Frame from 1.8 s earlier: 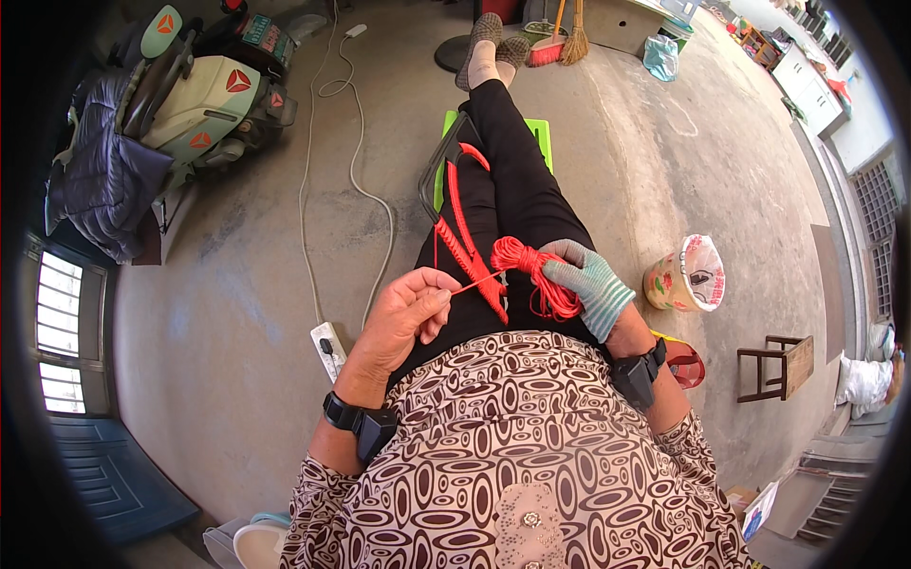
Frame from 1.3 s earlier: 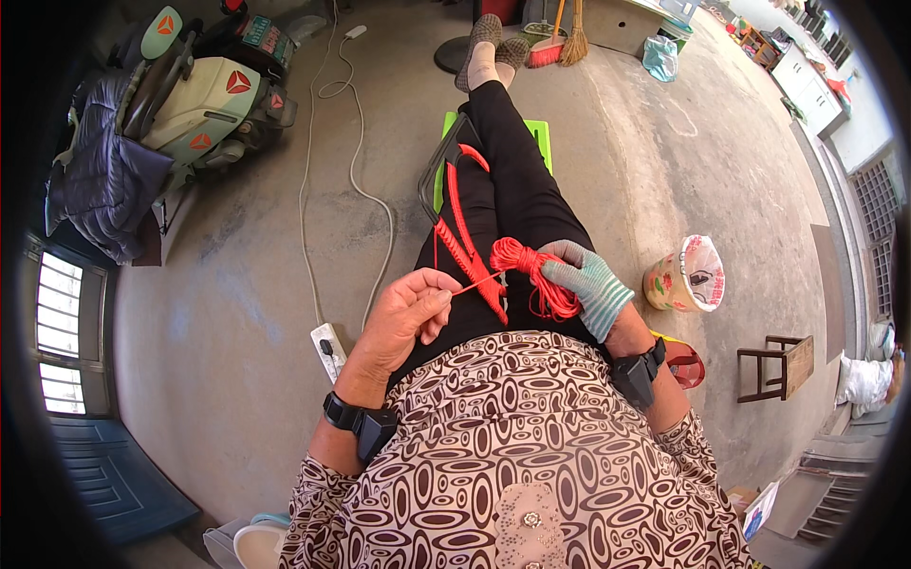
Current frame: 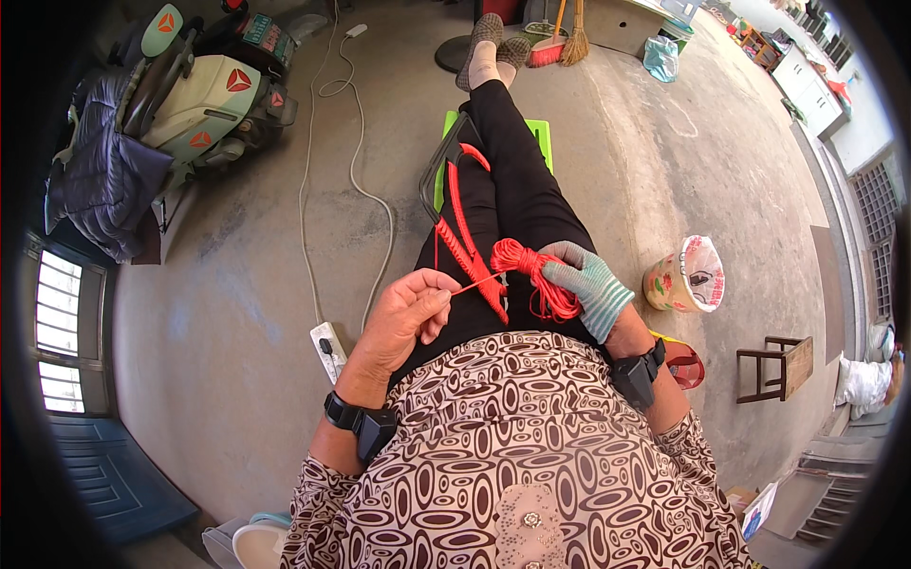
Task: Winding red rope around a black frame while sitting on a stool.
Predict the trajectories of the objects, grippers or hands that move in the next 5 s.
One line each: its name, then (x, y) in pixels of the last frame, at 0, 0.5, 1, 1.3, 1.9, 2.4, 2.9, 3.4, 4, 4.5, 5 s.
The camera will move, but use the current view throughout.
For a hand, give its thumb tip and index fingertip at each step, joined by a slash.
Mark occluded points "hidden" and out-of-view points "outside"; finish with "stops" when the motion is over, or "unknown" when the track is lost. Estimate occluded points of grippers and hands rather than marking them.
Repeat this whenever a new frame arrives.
red rope bundle: (537, 273) (536, 271) (536, 271) (536, 272) (537, 275) (536, 277) (559, 261) (600, 260) (507, 174) (385, 203) (378, 437)
black frame partly wrapped in red rope: (455, 213) (455, 213) (455, 213) (455, 213) (455, 213) (455, 213) (455, 213) (455, 213) (477, 191) (493, 189) (493, 189)
left hand: (445, 290)/(454, 288) (443, 288)/(451, 286) (441, 286)/(449, 284) (440, 286)/(447, 284) (442, 288)/(450, 286) (444, 292)/(451, 290) (451, 297)/(457, 294) (441, 313)/(446, 310) (468, 200)/(477, 195) (353, 167)/(372, 163) (353, 476)/(401, 413)
right hand: (544, 267)/(537, 260) (544, 264)/(539, 260) (544, 263)/(537, 258) (543, 265)/(537, 258) (544, 266)/(537, 259) (543, 269)/(537, 264) (576, 256)/(561, 247) (619, 267)/(605, 247) (516, 183)/(519, 168) (536, 206)/(534, 184) (581, 284)/(571, 247)

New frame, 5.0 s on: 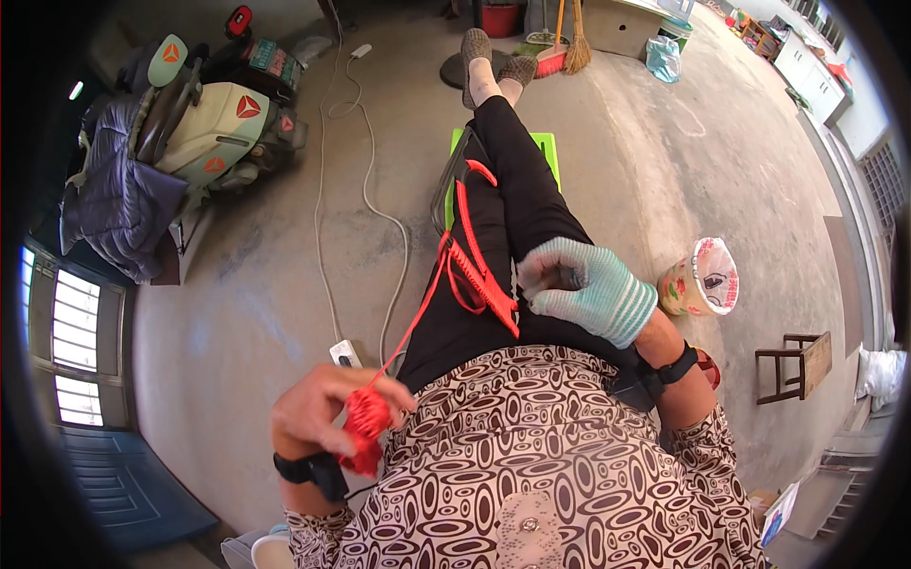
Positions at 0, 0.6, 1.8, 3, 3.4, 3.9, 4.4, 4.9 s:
red rope bundle: (366, 427) (336, 345) (445, 261) (431, 292) (381, 303) (264, 306) (427, 301) (426, 279)
left hand: (345, 455)/(385, 411) (334, 344)/(346, 309) (452, 255)/(448, 234) (436, 276)/(435, 258) (374, 304)/(375, 268) (286, 303)/(241, 267) (431, 292)/(427, 273) (422, 283)/(415, 264)
right hand: (534, 306)/(525, 275) (495, 332)/(483, 351) (470, 282)/(480, 262) (484, 312)/(494, 289) (491, 311)/(494, 297) (416, 268)/(414, 204) (440, 270)/(450, 252) (458, 235)/(466, 232)

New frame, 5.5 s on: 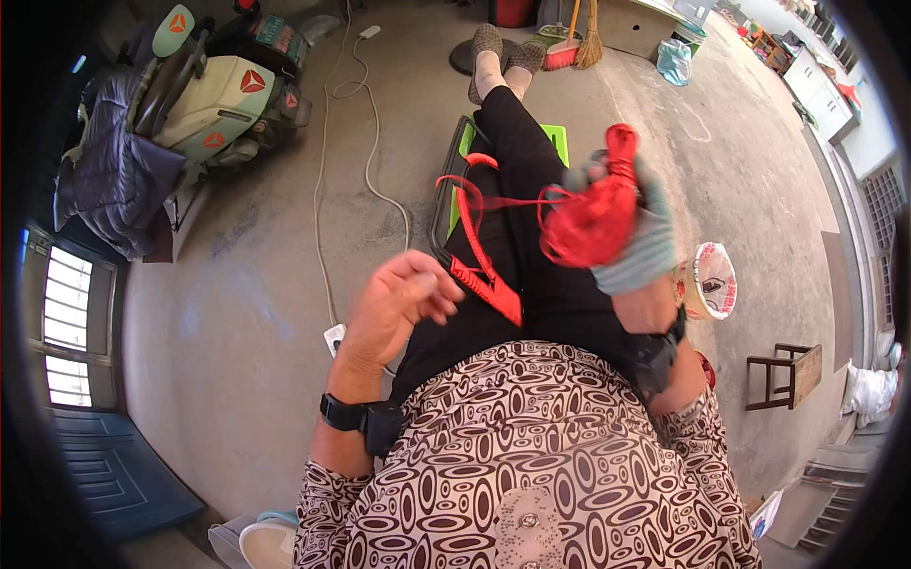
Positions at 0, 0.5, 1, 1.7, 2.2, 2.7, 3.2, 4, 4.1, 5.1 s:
red rope bundle: (598, 206) (659, 291) (490, 285) (500, 284) (493, 279) (492, 286) (519, 267) (517, 275) (517, 273) (476, 335)
left hand: (426, 273)/(438, 272) (400, 311)/(427, 327) (409, 402)/(423, 406) (378, 296)/(375, 274) (460, 260)/(463, 249) (449, 296)/(448, 303) (472, 265)/(473, 246) (499, 294)/(497, 279) (503, 293)/(501, 277) (464, 371)/(450, 352)
right hand: (642, 162)/(599, 154) (675, 278)/(627, 264) (479, 311)/(491, 279) (490, 309)/(500, 277) (488, 295)/(501, 274) (488, 296)/(500, 280) (520, 307)/(524, 261) (519, 315)/(530, 277) (520, 313)/(531, 275) (475, 382)/(490, 324)

